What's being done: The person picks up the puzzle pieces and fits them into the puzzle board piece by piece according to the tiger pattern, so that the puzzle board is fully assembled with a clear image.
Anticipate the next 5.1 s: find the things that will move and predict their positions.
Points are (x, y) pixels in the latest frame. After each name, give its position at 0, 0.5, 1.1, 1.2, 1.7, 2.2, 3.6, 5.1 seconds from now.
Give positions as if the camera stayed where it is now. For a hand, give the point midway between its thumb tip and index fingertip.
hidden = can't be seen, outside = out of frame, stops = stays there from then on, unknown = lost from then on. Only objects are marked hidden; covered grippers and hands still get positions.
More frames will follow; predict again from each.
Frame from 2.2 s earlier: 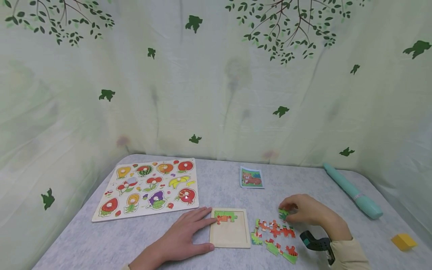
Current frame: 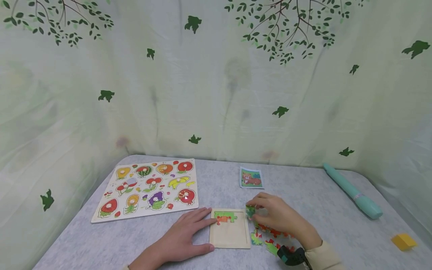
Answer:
green jigsaw piece with palm leaves: (250, 212) (244, 217) (240, 219) stops
right hand: (243, 213) (236, 218) (233, 220) (233, 220) (233, 220) (233, 217) (247, 214) (253, 224)

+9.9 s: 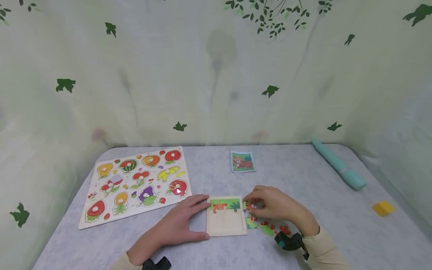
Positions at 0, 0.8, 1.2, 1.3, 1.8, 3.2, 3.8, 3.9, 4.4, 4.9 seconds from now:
green and orange jigsaw edge piece: (248, 205) (240, 205) (229, 208) (227, 207) (217, 212) (215, 214) stops
right hand: (240, 207) (232, 206) (221, 209) (219, 208) (212, 212) (210, 217) (209, 214) stops

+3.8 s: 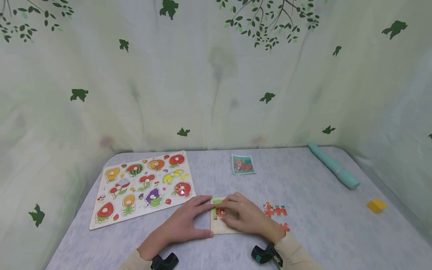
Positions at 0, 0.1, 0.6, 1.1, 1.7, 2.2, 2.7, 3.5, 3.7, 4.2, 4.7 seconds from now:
right hand: (213, 213) (213, 212) (213, 212) (213, 212) (212, 212) (213, 212) (213, 212) (226, 212) (230, 210) (247, 205) (256, 204)

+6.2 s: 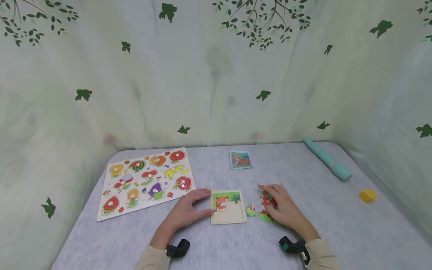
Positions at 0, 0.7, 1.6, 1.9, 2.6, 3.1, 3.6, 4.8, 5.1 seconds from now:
orange and white tiger jigsaw piece: (265, 200) (265, 200) (265, 200) (265, 200) (265, 200) (264, 199) (262, 198) (255, 195) (252, 194)
right hand: (256, 195) (257, 195) (257, 195) (256, 195) (256, 195) (256, 194) (255, 194) (251, 192) (246, 192)

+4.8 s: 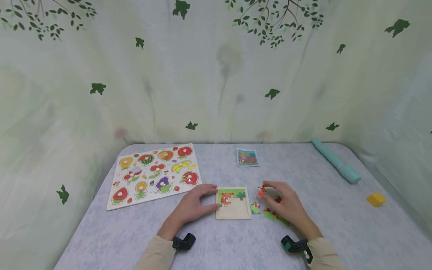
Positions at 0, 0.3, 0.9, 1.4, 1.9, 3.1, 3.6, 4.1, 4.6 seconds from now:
orange and white tiger jigsaw piece: (261, 193) (257, 192) (248, 193) (244, 195) (239, 199) (232, 203) stops
right hand: (257, 190) (252, 190) (243, 190) (238, 191) (232, 196) (228, 203) stops

